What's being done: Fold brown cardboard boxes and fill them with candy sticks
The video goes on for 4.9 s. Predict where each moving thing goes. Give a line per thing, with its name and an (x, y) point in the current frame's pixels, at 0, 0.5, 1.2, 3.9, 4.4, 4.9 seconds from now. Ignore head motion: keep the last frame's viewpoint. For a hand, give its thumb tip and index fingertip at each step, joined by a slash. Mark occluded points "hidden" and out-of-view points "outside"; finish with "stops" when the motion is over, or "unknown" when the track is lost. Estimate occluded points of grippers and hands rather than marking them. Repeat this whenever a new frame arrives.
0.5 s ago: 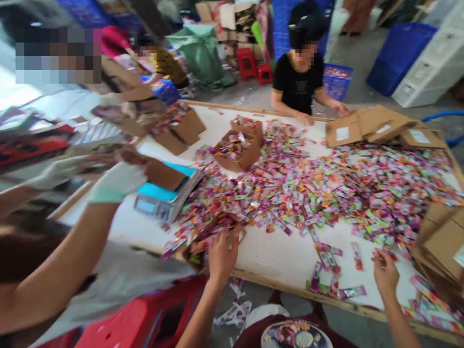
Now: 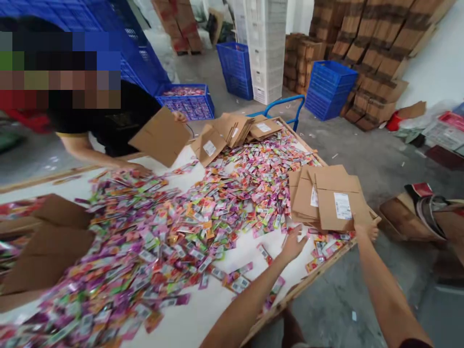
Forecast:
brown cardboard box: (341, 201) (300, 221) outside hidden hidden outside
handful of candy sticks: hidden hidden hidden (171, 245) (163, 250) (94, 339)
left hand: (306, 240)/(305, 230) (255, 231)/(246, 224) outside/(116, 346) unknown
right hand: (354, 209)/(360, 216) (343, 232)/(343, 231) (215, 326)/(221, 305) (158, 259)/(166, 243) (148, 270)/(157, 265) (97, 345)/(107, 332)

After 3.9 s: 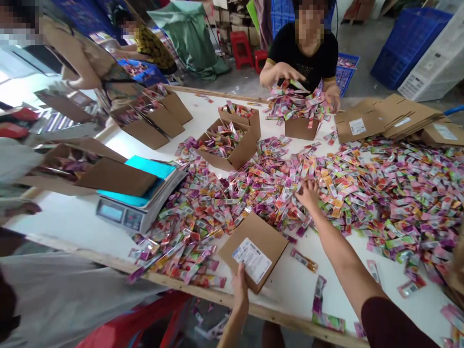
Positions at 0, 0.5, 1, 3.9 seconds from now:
brown cardboard box: hidden hidden (269, 254) (287, 259)
handful of candy sticks: (304, 189) (299, 189) (268, 222) hidden
right hand: (294, 194)/(301, 184) (287, 196)/(289, 196) (272, 229)/(272, 223) (321, 270)/(321, 266)

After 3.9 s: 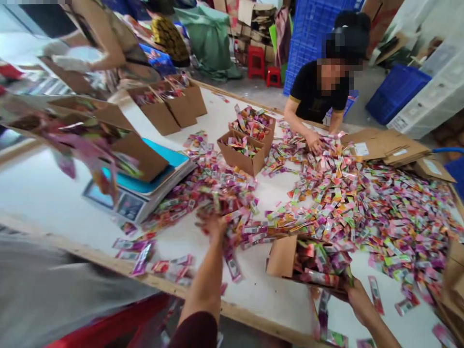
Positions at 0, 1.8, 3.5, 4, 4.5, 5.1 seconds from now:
brown cardboard box: (308, 263) hidden (185, 256) stops
brown cardboard box: hidden outside hidden (457, 302) (433, 333) (404, 330)
right hand: (337, 279)/(334, 276) outside (399, 188)/(383, 182) outside/(423, 281) outside/(390, 308) (374, 306)/(383, 286)

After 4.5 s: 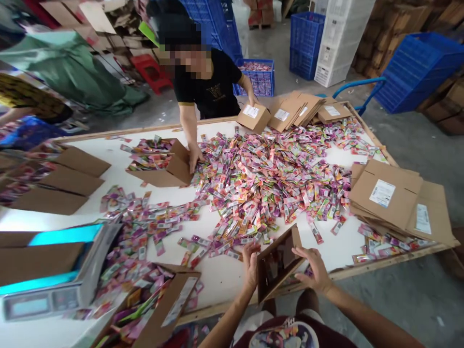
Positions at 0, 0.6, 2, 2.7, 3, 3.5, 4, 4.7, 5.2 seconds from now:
brown cardboard box: (279, 263) (281, 267) (242, 258) (243, 253) (256, 243) (260, 236) (260, 240) (260, 227) (209, 259)
handful of candy sticks: hidden hidden (264, 216) (246, 213) (228, 210) (250, 223) (256, 233) (257, 221) (199, 256)
left hand: (253, 250)/(254, 243) (263, 276)/(270, 264) (228, 271)/(226, 269) (241, 263)/(239, 262) (252, 251)/(253, 244) (252, 235)/(257, 227) (240, 221)/(243, 217) (238, 227)/(239, 226) (178, 284)/(181, 285)
right hand: (296, 277)/(293, 250) (292, 252)/(292, 236) (267, 221)/(271, 211) unknown

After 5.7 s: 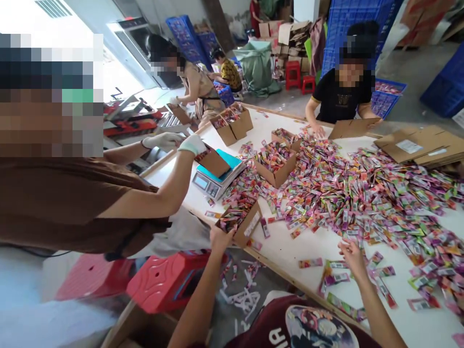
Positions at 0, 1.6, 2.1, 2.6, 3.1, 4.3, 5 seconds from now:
brown cardboard box: hidden outside (379, 272) (346, 269) (338, 278) (344, 274) (340, 264)
left hand: (233, 228)/(216, 221) (405, 263)/(396, 250) (356, 237)/(351, 232) (341, 246)/(334, 235) (319, 272)/(329, 276) (333, 268)/(332, 257) (336, 288)/(336, 254)
right hand: (340, 243)/(340, 240) outside outside/(449, 302) (364, 292)/(363, 275) (363, 279)/(376, 273) unknown

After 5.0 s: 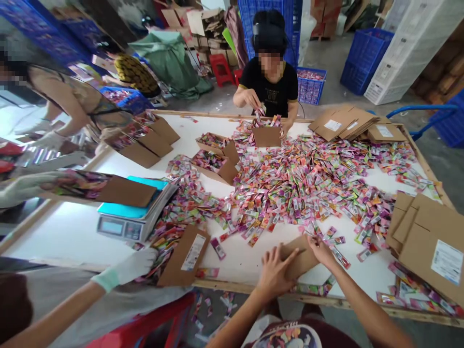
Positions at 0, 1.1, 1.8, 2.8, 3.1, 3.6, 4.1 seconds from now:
brown cardboard box: (299, 257) (244, 235) (270, 225) (273, 220) stops
left hand: (294, 288)/(289, 253) (233, 243)/(237, 240) (266, 230)/(266, 219) (282, 232)/(280, 228) (261, 214)/(258, 203) (261, 213)/(258, 210) (274, 233)/(277, 230)

